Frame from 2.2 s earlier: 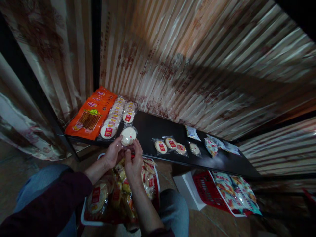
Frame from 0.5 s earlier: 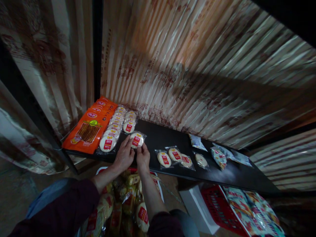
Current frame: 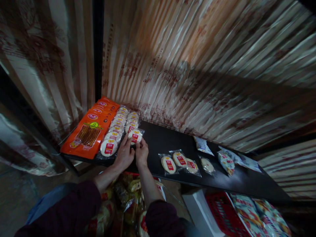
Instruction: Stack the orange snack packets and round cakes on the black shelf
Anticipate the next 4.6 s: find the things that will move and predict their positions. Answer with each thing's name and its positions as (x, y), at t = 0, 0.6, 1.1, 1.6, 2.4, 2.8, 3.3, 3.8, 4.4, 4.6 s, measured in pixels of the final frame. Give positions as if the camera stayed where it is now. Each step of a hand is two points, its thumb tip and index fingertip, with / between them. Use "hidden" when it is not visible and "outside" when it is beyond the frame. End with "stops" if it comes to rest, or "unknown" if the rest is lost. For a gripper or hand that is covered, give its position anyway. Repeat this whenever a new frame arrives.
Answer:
wrapped round rice cake with red label: (168, 165) (168, 165) (168, 165) (168, 165) (168, 165) (168, 165) (171, 162) (158, 166) (148, 167) (148, 169)
left hand: (131, 149)/(133, 137) (132, 144)/(133, 137) (134, 145)/(134, 138) (134, 145)/(134, 138) (134, 144)/(134, 138) (134, 145)/(134, 139) (147, 162)/(148, 155) (150, 179)/(152, 169) (139, 183)/(144, 170) (138, 183)/(143, 171)
right hand: (138, 142)/(139, 136) (136, 140)/(137, 135) (136, 139)/(136, 135) (136, 140)/(138, 134) (135, 141)/(137, 135) (135, 141)/(137, 136) (162, 160)/(161, 153) (161, 175)/(162, 167) (152, 176)/(155, 168) unknown

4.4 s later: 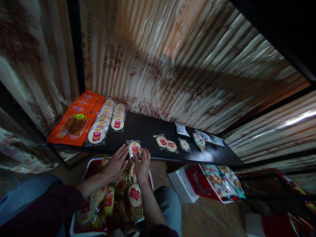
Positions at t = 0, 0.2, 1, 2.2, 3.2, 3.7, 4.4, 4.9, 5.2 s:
wrapped round rice cake with red label: (134, 149) (134, 150) (132, 149) (128, 145) (125, 142) (122, 132) (118, 127) stops
left hand: (126, 160)/(130, 150) (126, 160)/(130, 151) (127, 160)/(131, 149) (124, 152)/(126, 146) (118, 149)/(122, 143) (116, 143)/(120, 135) (117, 142)/(119, 129) stops

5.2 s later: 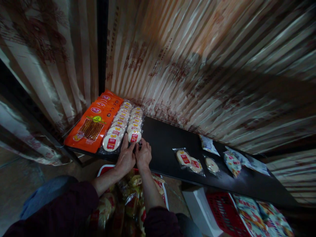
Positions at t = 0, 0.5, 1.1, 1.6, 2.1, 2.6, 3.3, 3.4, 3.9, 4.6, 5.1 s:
wrapped round rice cake with red label: (184, 157) (184, 157) (184, 157) (184, 157) (184, 157) (184, 157) (166, 157) (163, 156) (157, 161) (155, 160) (159, 153)
wrapped round rice cake with red label: (196, 165) (196, 165) (196, 165) (196, 165) (196, 165) (196, 165) (181, 162) stops
left hand: (132, 152)/(137, 140) (132, 151)/(137, 141) (132, 152)/(138, 143) (131, 153)/(138, 143) (133, 153)/(139, 144) (147, 165)/(151, 157) (152, 171)/(157, 161) (152, 172)/(157, 160) (150, 172)/(155, 162) (147, 169)/(158, 162) (152, 159)/(161, 153)
right hand: (139, 144)/(141, 139) (139, 144)/(141, 139) (138, 145)/(141, 136) (139, 145)/(140, 136) (142, 146)/(142, 138) (157, 160)/(155, 152) (168, 163)/(175, 158) (165, 163)/(172, 157) (157, 166)/(157, 159) (161, 163)/(165, 154) (165, 156)/(164, 151)

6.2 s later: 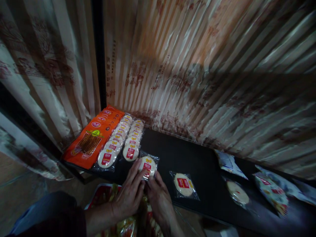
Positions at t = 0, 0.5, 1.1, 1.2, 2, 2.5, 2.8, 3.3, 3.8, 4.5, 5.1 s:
wrapped round rice cake with red label: (148, 167) (147, 171) (145, 172) (146, 170) (142, 165) (144, 165) (148, 173) (146, 173) (136, 166) (129, 158) (130, 157)
left hand: (140, 185)/(148, 170) (140, 183)/(145, 167) (139, 185)/(144, 167) (142, 188)/(145, 167) (135, 169)/(137, 161) (138, 176)/(142, 161) (142, 192)/(150, 173) (134, 201)/(149, 186) (122, 189)/(137, 175) (121, 176)/(129, 158) (122, 182)/(130, 161)
right hand: (151, 176)/(151, 168) (152, 182)/(156, 169) (153, 183)/(154, 169) (155, 183)/(154, 169) (154, 184)/(153, 174) (154, 183)/(150, 171) (157, 185)/(148, 174) (151, 180)/(150, 173) (140, 176)/(141, 166) (131, 166)/(133, 160) (133, 163)/(138, 155)

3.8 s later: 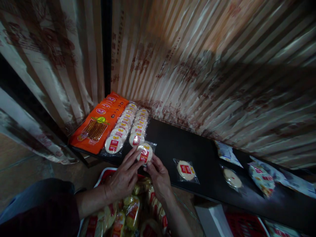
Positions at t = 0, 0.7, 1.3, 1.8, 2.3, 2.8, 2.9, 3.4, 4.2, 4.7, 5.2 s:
wrapped round rice cake with red label: (145, 153) (137, 145) stops
wrapped round rice cake with red label: (186, 170) (186, 170) (186, 170) (186, 170) (186, 170) (186, 170) (186, 170) (185, 170) (162, 171) (162, 172) (163, 169)
left hand: (132, 173)/(148, 161) (130, 162)/(138, 145) (131, 167)/(139, 148) (131, 163)/(138, 148) (132, 163)/(138, 147) (135, 166)/(140, 152) (138, 169)/(145, 156) (156, 185)/(165, 177) (154, 183)/(164, 173) (154, 183)/(162, 174) (157, 184)/(164, 176)
right hand: (149, 162)/(149, 154) (140, 153)/(141, 148) (141, 150)/(145, 143) (141, 148)/(143, 142) (141, 148)/(143, 142) (147, 153)/(148, 146) (153, 158)/(152, 152) (197, 176)/(198, 171) (170, 177)/(168, 166) (176, 176)/(172, 185) (178, 174)/(172, 175)

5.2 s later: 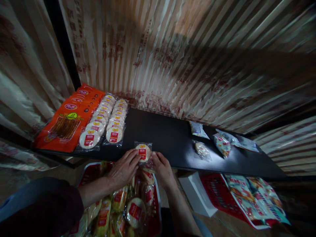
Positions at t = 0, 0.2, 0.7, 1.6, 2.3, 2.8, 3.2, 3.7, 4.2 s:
wrapped round rice cake with red label: (143, 153) (143, 154) (144, 152) (138, 149) (135, 150) (125, 150) (118, 145) (115, 143) (115, 141)
left hand: (137, 166)/(143, 158) (135, 167)/(144, 158) (139, 169)/(142, 152) (127, 148)/(133, 146) (125, 158)/(132, 147) (113, 157)/(122, 147) (106, 152)/(115, 142) (103, 152)/(111, 139) (105, 154)/(112, 140)
right hand: (154, 153)/(150, 156) (150, 154)/(148, 153) (154, 152)/(147, 149) (140, 158)/(139, 148) (141, 152)/(137, 147) (132, 151)/(130, 145) (124, 145)/(124, 141) (121, 143)/(121, 139) (121, 142)/(122, 138)

